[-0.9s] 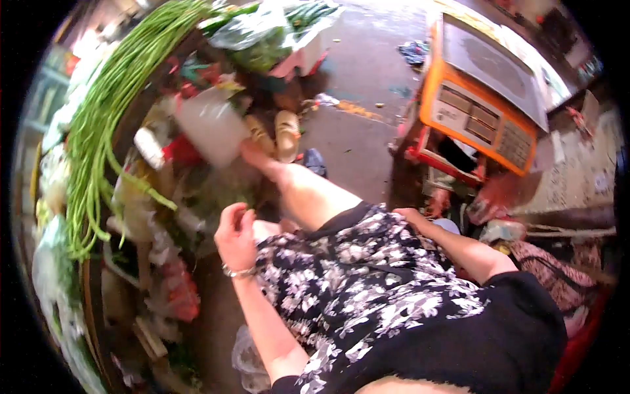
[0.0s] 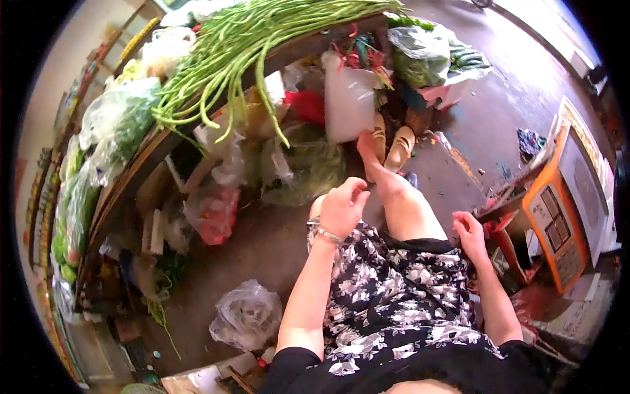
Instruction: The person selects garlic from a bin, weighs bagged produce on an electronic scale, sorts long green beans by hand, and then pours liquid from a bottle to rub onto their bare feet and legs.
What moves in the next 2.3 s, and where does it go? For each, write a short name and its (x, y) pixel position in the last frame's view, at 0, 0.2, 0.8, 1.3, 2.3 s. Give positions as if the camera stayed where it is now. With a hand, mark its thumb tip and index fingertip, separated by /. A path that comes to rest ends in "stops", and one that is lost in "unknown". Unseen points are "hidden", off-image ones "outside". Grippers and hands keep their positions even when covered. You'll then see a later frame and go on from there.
right hand: (456, 224)/(455, 216) (435, 204)/(436, 188) (423, 209)/(423, 191) (524, 241)/(527, 238) (538, 244)/(537, 243)

